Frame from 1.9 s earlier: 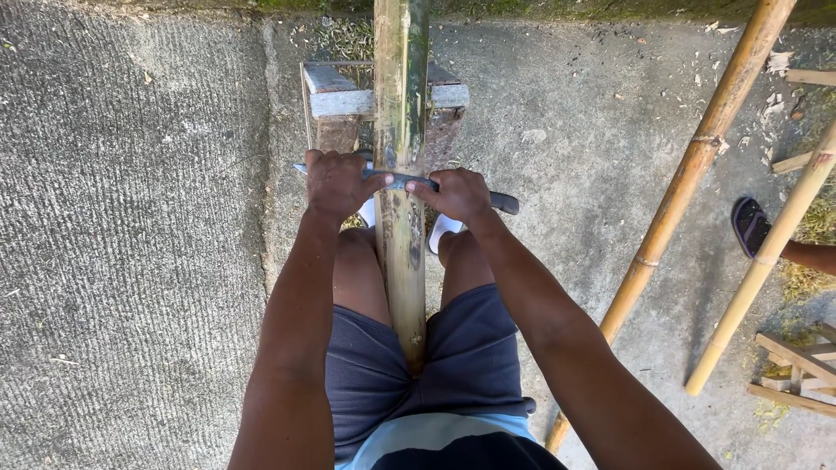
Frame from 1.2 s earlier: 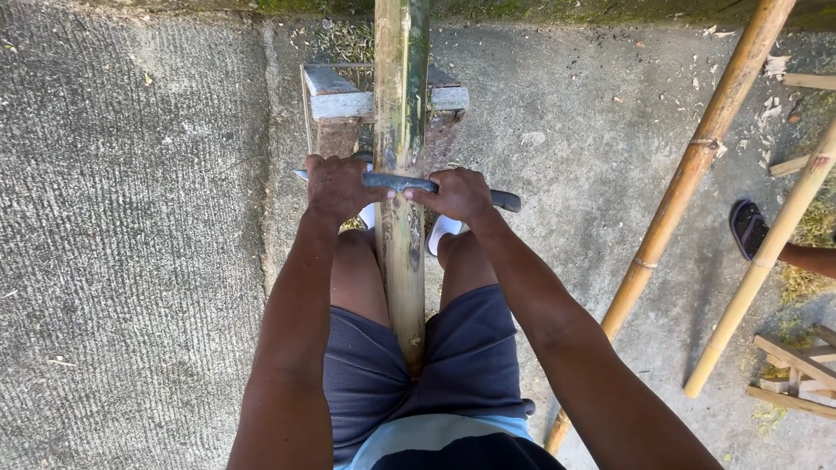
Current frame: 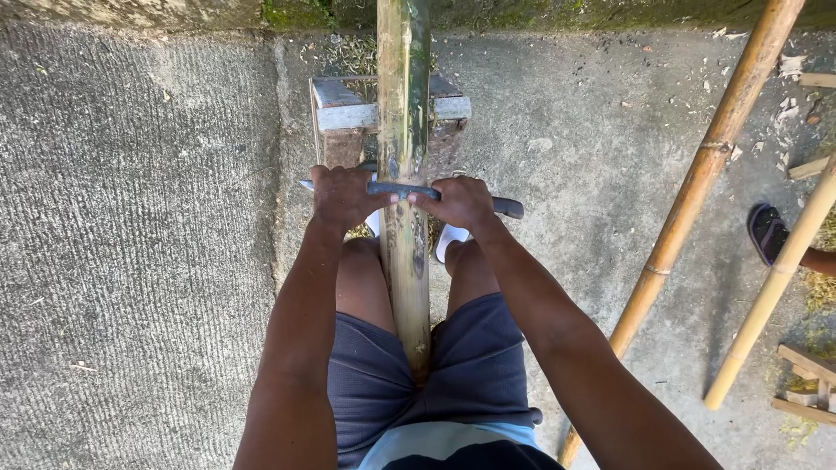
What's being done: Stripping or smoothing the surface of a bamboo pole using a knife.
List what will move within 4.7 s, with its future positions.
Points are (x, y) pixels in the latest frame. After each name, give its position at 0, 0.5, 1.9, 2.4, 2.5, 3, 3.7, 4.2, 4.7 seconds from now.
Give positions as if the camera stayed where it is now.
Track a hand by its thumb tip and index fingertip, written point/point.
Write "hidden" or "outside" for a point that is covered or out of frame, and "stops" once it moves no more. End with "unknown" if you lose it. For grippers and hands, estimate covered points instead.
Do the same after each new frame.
long knife with a dark handle: (411, 191) (411, 191) (415, 191) (414, 192) (414, 192) (414, 191) (414, 191) (413, 189) (423, 82)
left hand: (400, 202)/(371, 192) (399, 204)/(368, 197) (399, 205)/(368, 198) (400, 205)/(367, 202) (400, 204)/(367, 200) (399, 204)/(368, 200) (400, 205)/(368, 201) (398, 203)/(367, 197) (401, 82)/(374, 83)
right hand: (410, 202)/(438, 202) (410, 202)/(439, 205) (411, 197)/(441, 198) (412, 194)/(443, 200) (412, 193)/(443, 202) (412, 197)/(442, 197) (409, 202)/(444, 204) (409, 200)/(443, 201) (435, 91)/(455, 103)

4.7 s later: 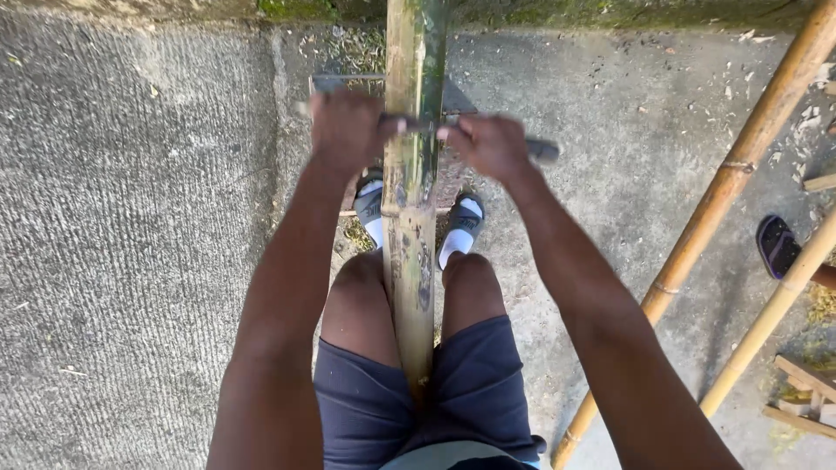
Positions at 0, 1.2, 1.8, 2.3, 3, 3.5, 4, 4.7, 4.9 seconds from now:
long knife with a dark handle: (428, 127) (425, 120) (434, 242) (430, 92) (426, 139) (427, 220) (430, 199) (426, 177) (427, 180)
left hand: (404, 128)/(375, 128) (407, 124)/(380, 114) (414, 244)/(392, 231) (411, 107)/(385, 98) (410, 140)/(385, 132) (408, 225)/(381, 214) (410, 175)/(384, 181) (407, 122)/(386, 157) (411, 124)/(388, 154)
right hand: (441, 136)/(462, 145) (437, 129)/(465, 143) (440, 246)/(466, 248) (440, 103)/(465, 109) (432, 146)/(463, 156) (433, 227)/(460, 228) (436, 198)/(457, 209) (448, 144)/(457, 168) (449, 144)/(456, 171)

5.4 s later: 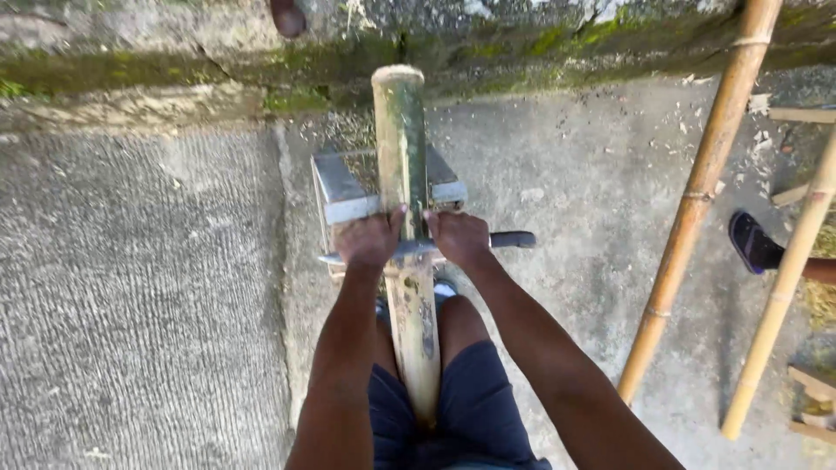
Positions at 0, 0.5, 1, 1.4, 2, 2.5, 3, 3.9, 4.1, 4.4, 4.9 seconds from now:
right hand: (429, 214)/(438, 228) (411, 212)/(425, 229) stops

